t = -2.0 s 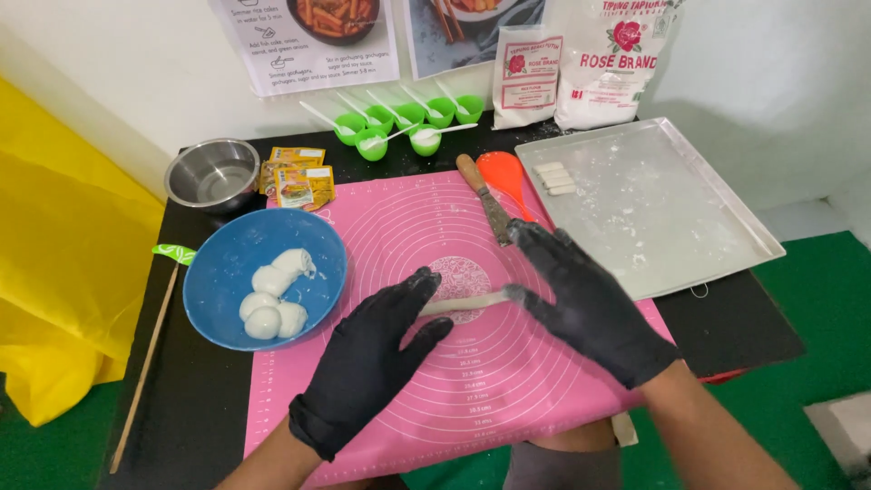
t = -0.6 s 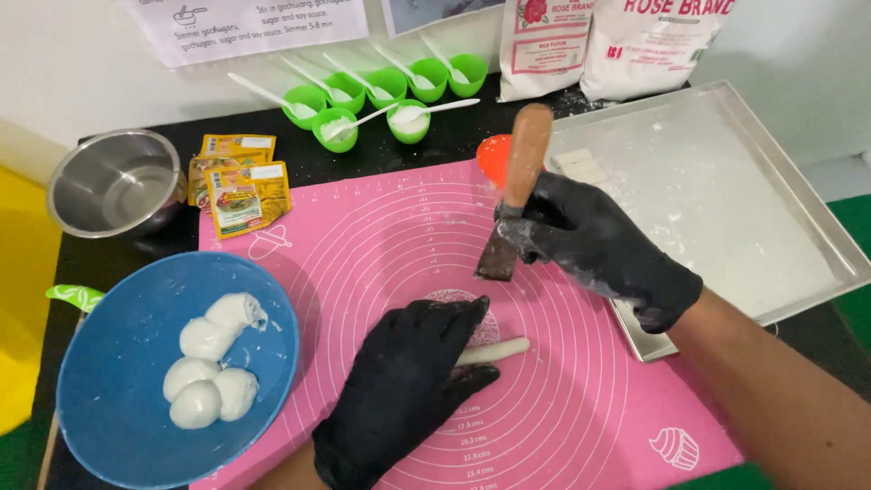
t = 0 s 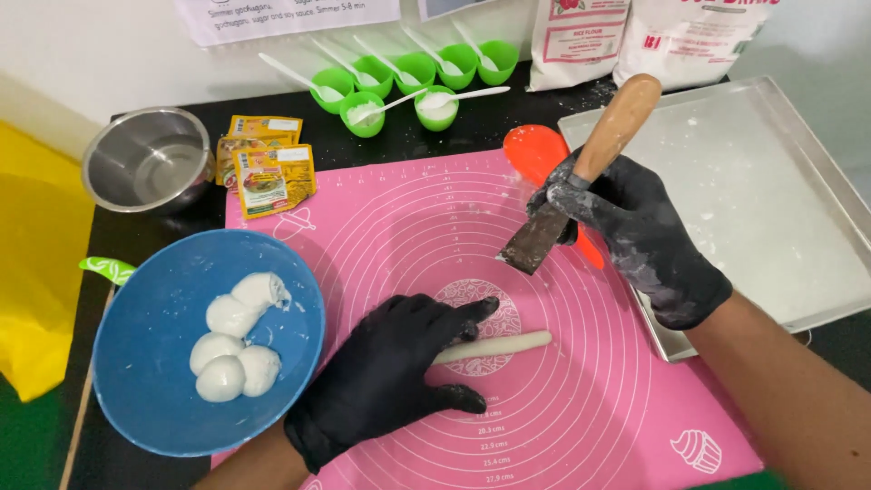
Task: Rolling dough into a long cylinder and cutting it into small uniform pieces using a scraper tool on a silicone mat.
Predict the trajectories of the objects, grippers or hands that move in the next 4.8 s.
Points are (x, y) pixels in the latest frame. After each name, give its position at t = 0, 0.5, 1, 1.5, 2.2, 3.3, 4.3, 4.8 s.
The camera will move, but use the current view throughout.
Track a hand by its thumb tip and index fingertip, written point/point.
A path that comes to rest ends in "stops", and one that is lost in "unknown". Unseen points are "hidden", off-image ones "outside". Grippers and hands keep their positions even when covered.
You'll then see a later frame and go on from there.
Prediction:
metal scraper with wooden handle: (578, 178) (553, 217) (528, 254) (589, 273) (593, 290) (591, 290) (595, 264) (585, 270)
left hand: (485, 404)/(492, 307) (461, 335)/(478, 290) (472, 358)/(496, 314) (478, 363)/(490, 312) (476, 361)/(485, 312) (476, 362)/(486, 314) (478, 357)/(487, 307) (455, 323)/(467, 304)
right hand: (565, 191)/(555, 191) (541, 241)/(531, 237) (527, 281)/(512, 272) (574, 317)/(595, 294) (562, 346)/(526, 321) (558, 346)/(523, 324) (556, 305)/(521, 282) (602, 284)/(617, 248)

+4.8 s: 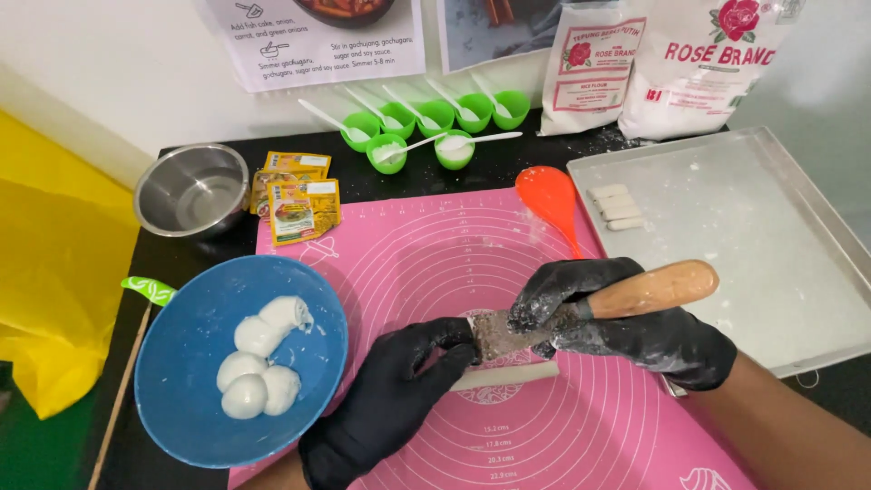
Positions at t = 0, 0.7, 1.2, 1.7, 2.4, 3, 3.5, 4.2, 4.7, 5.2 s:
metal scraper with wooden handle: (591, 305) (601, 290) (573, 308) (562, 333) (672, 152) (657, 149) (658, 149) (583, 278) (548, 283) (538, 292)
left hand: (468, 351)/(480, 333) (444, 323)/(457, 335) (453, 336)/(462, 321) (445, 329)/(461, 317) (443, 334)/(454, 335) (442, 335)/(453, 333) (443, 335)/(454, 333) (464, 350)/(473, 337) (477, 371)/(497, 358) (476, 372)/(497, 361)
right hand: (608, 319)/(621, 286) (565, 311)/(535, 296) (547, 339)/(520, 330) (542, 372)/(519, 356) (644, 168)/(651, 156) (630, 167)/(635, 151) (630, 167)/(635, 151) (555, 307)/(537, 296) (521, 312)/(533, 298) (521, 313)/(523, 299)

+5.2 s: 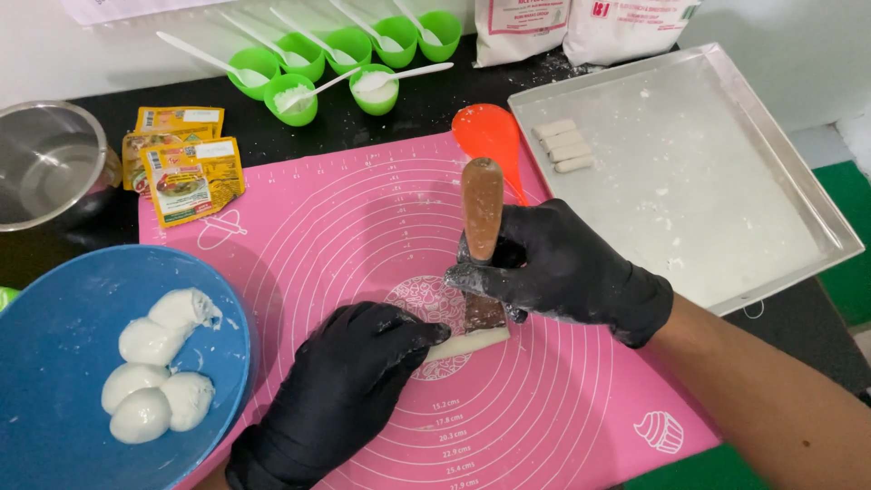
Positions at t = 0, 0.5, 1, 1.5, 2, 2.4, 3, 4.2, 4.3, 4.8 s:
metal scraper with wooden handle: (482, 250) (481, 251) (500, 273) (496, 305) (494, 312) (494, 313) (494, 317) (485, 320) (484, 312) (479, 260)
long white dough cylinder: (438, 351) (439, 351) (438, 350) (439, 356) hidden hidden hidden (436, 356) (436, 355) (405, 361)
left hand: (419, 348)/(442, 332) (420, 348)/(442, 330) (418, 346)/(440, 327) (408, 352)/(452, 343) (404, 351)/(453, 344) (408, 353)/(451, 344) (405, 355)/(452, 344) (411, 354)/(444, 341) (406, 354)/(442, 333) (396, 326)/(420, 309)
right hand: (464, 278)/(467, 260) (461, 280)/(474, 263) (468, 314)/(465, 308) (471, 347)/(458, 335) (474, 357)/(456, 333) (486, 363)/(455, 322) (476, 365)/(447, 323) (461, 358)/(441, 335) (464, 350)/(439, 315) (449, 297)/(449, 268)

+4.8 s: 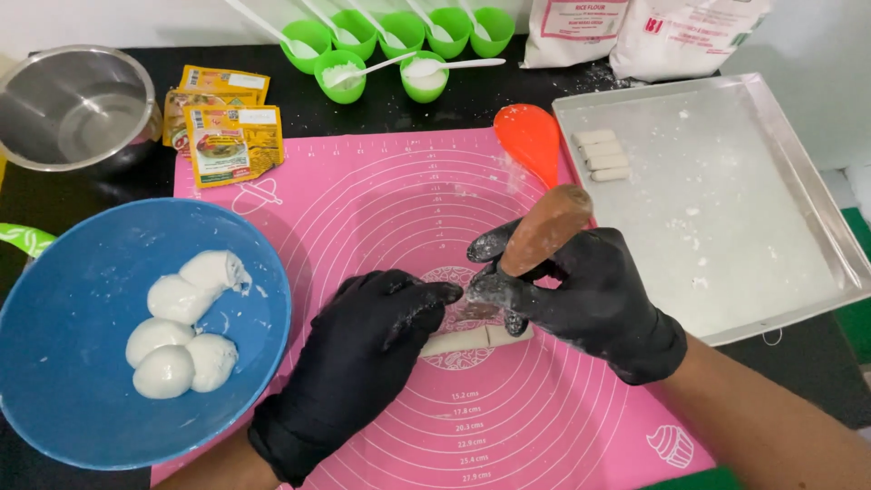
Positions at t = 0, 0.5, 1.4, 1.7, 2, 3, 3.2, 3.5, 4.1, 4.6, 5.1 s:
metal scraper with wooden handle: (521, 255) (501, 265) (519, 321) (520, 323) (514, 325) (489, 326) (510, 294) (495, 248) (438, 257) (434, 263) (468, 272)
left hand: (430, 311)/(454, 297) (435, 317)/(448, 317) (408, 314)/(445, 299) (408, 315)/(447, 301) (407, 314)/(448, 297) (414, 301)/(440, 296) (409, 300)/(441, 285) (392, 277)/(418, 263) (401, 274)/(408, 257) (402, 280)/(411, 264) (397, 272)/(411, 260)
right hand: (487, 288)/(490, 259) (477, 290)/(477, 259) (495, 353)/(467, 316) (514, 356)/(486, 313) (499, 357)/(477, 306) (467, 364)/(441, 317) (478, 330)/(470, 300) (465, 284)/(470, 265) (419, 278)/(424, 257) (414, 281)/(411, 258) (436, 299)/(442, 287)

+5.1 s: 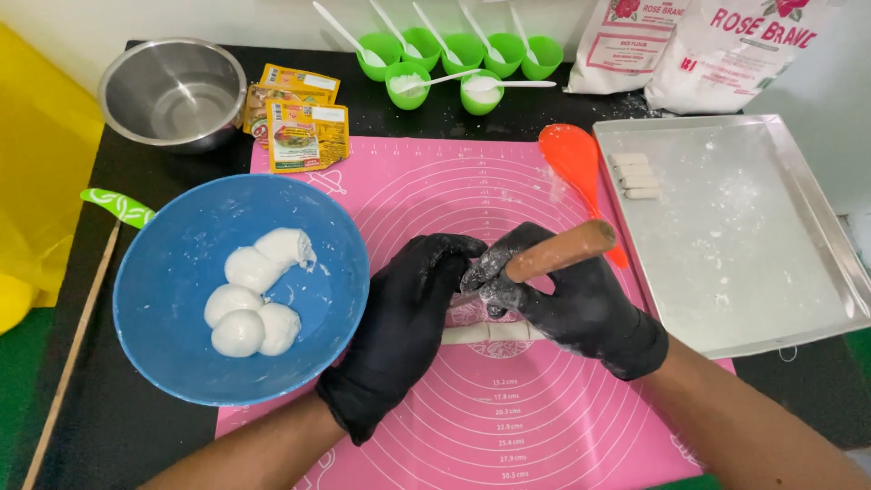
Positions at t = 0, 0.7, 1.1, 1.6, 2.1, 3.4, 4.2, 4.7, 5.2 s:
metal scraper with wooden handle: (524, 265) (502, 304) (514, 308) (512, 320) (510, 321) (502, 329) (555, 245) (589, 207) (569, 212)
small white dough end piece: hidden hidden hidden hidden hidden hidden (461, 347) (459, 349) (443, 338)
left hand: (465, 258)/(477, 250) (466, 256)/(481, 256) (465, 256)/(481, 255) (468, 257)/(481, 251) (466, 257)/(477, 251) (466, 260)/(479, 247) (460, 255)/(478, 238) (433, 342)/(468, 308) (439, 350)/(448, 327)
right hand: (493, 288)/(499, 277) (482, 317)/(480, 296) (485, 329)/(480, 306) (470, 343)/(468, 323) (465, 344)/(459, 320) (457, 353)/(449, 325) (509, 262)/(509, 249) (559, 216)/(554, 204) (548, 225)/(540, 215)

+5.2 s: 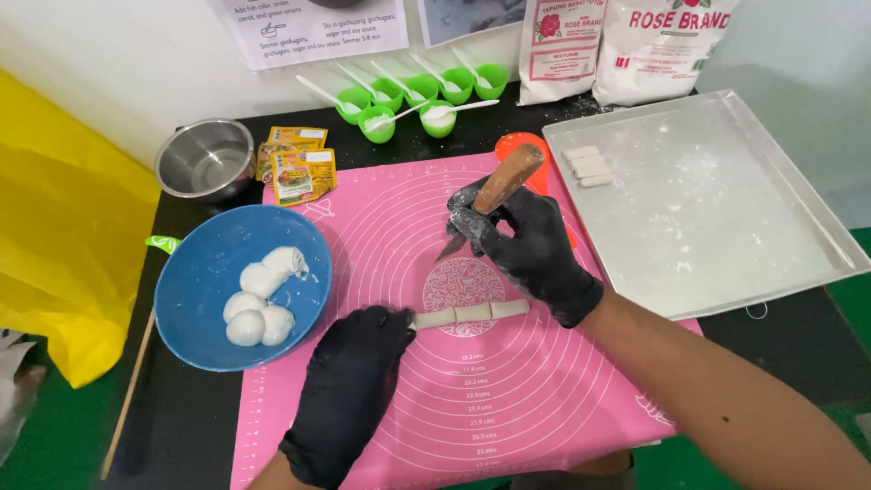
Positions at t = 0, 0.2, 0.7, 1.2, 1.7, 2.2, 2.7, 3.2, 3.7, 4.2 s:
metal scraper with wooden handle: (485, 203) (482, 205) (472, 212) (456, 222) (437, 236) (438, 239) (439, 239) (438, 241) (462, 203) (491, 213)
small white dough end piece: (410, 324) (410, 325) (345, 305) (284, 286) stops
left hand: (405, 333)/(412, 314) (384, 347)/(406, 316) (274, 306)/(293, 267) (431, 278)/(420, 220) (422, 275)/(413, 217) (426, 277)/(421, 220) (425, 276)/(425, 221) (422, 282)/(424, 223) (426, 276)/(417, 216) (443, 301)/(457, 256)
right hand: (467, 215)/(463, 208) (459, 220)/(454, 212) (453, 228)/(450, 220) (441, 238)/(445, 221) (432, 254)/(424, 219) (436, 257)/(430, 223) (439, 257)/(434, 228) (438, 259)/(431, 229) (452, 227)/(452, 200) (487, 231)/(480, 207)

